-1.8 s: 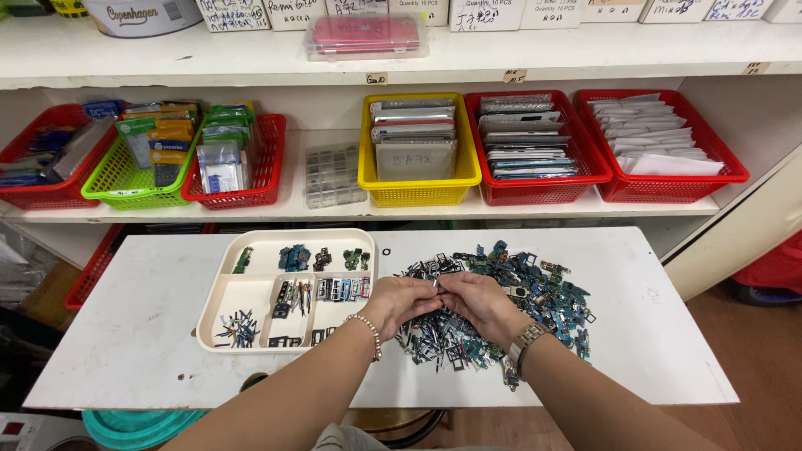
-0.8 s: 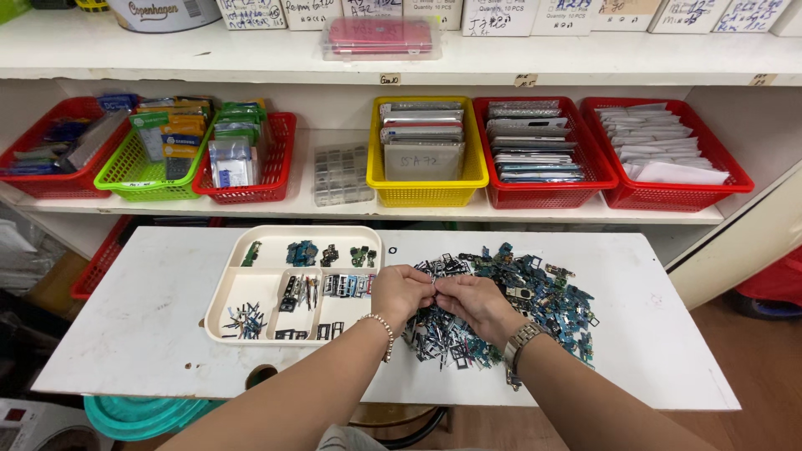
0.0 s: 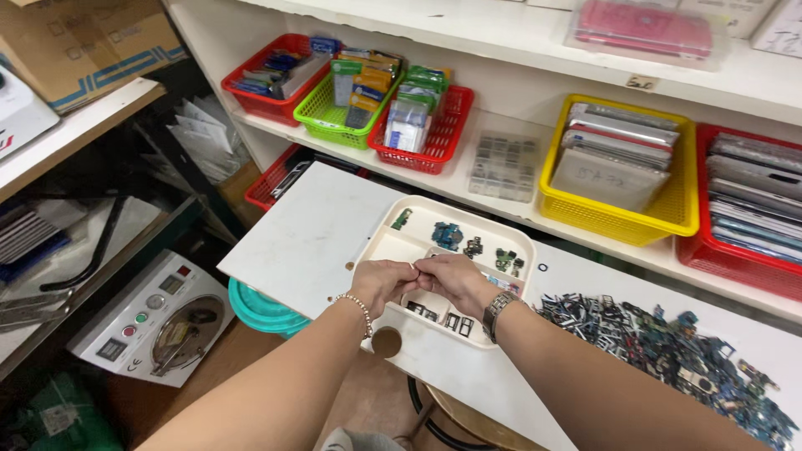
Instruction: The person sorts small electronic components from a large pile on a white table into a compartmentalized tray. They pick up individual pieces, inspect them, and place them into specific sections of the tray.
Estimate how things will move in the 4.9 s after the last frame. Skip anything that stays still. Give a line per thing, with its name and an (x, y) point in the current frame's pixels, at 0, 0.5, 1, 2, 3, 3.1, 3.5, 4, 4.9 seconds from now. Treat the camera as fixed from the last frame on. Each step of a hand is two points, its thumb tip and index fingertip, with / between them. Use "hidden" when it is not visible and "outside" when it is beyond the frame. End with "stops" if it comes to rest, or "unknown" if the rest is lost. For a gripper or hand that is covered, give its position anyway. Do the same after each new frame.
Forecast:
thin silver strip component: (412, 267) (377, 269) (417, 260) hidden hidden hidden hidden hidden hidden
left hand: (415, 272)/(414, 270) (366, 260)/(368, 260) (414, 248)/(411, 253) (617, 347)/(621, 349) (617, 342)/(622, 342) (622, 341)/(625, 339) (599, 316)/(596, 318) (595, 329)/(596, 332) (556, 309)/(556, 311)
right hand: (419, 262)/(416, 269) (382, 259)/(384, 264) (425, 252)/(421, 255) (685, 376)/(686, 371) (658, 344)/(653, 341) (669, 347)/(659, 344) (661, 360)/(660, 352) (647, 354)/(648, 356) (596, 300)/(583, 297)

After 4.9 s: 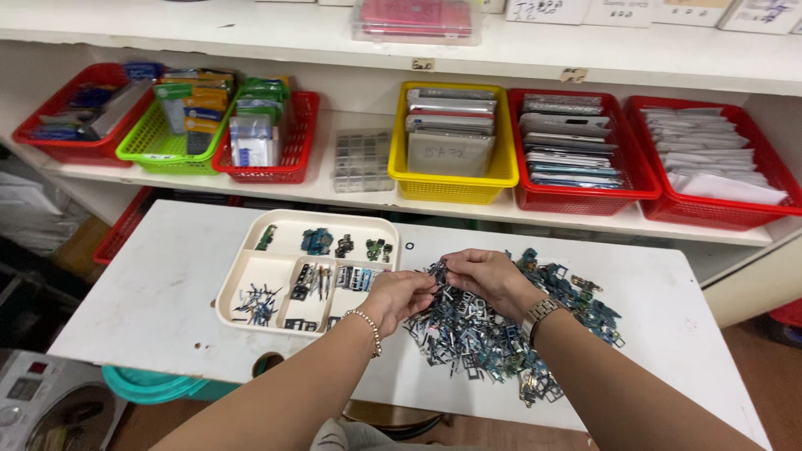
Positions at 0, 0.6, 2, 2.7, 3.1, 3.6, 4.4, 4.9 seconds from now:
silver SIM tray frame: hidden hidden hidden hidden (487, 295) (460, 296) hidden hidden
left hand: (429, 281)/(431, 282) (363, 293)/(367, 295) (434, 271)/(440, 276) (465, 299)/(470, 303) (475, 295)/(477, 292) (451, 282)/(449, 280) (334, 318)/(343, 316) (401, 279)/(402, 281)
right hand: (454, 263)/(446, 263) (368, 267)/(371, 264) (487, 255)/(485, 254) (488, 316)/(496, 303) (490, 306)/(495, 295) (468, 287)/(468, 291) (361, 310)/(363, 314) (431, 275)/(434, 272)

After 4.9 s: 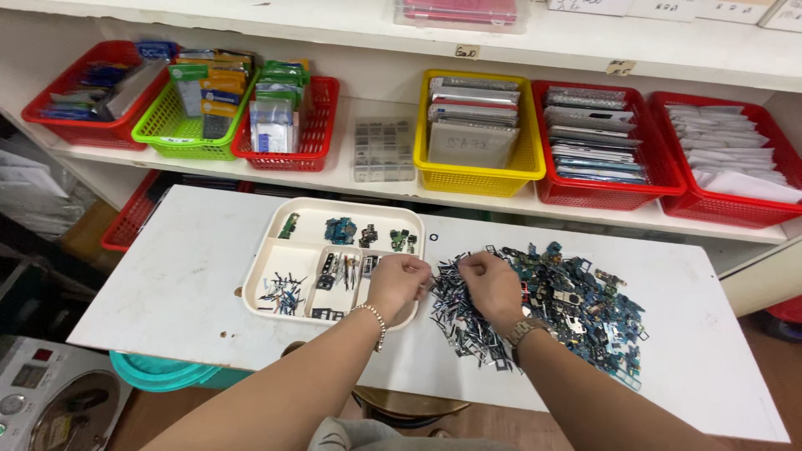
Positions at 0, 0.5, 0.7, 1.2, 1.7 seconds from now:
pale pink SIM tray: hidden hidden hidden (497, 271) (404, 301)
left hand: (430, 271)/(431, 272) (476, 282)/(477, 281) (481, 285)/(482, 282) (486, 270)/(484, 267) (380, 296)/(377, 303)
right hand: (462, 268)/(464, 265) (513, 290)/(516, 284) (511, 288)/(514, 286) (511, 270)/(505, 272) (409, 293)/(408, 288)

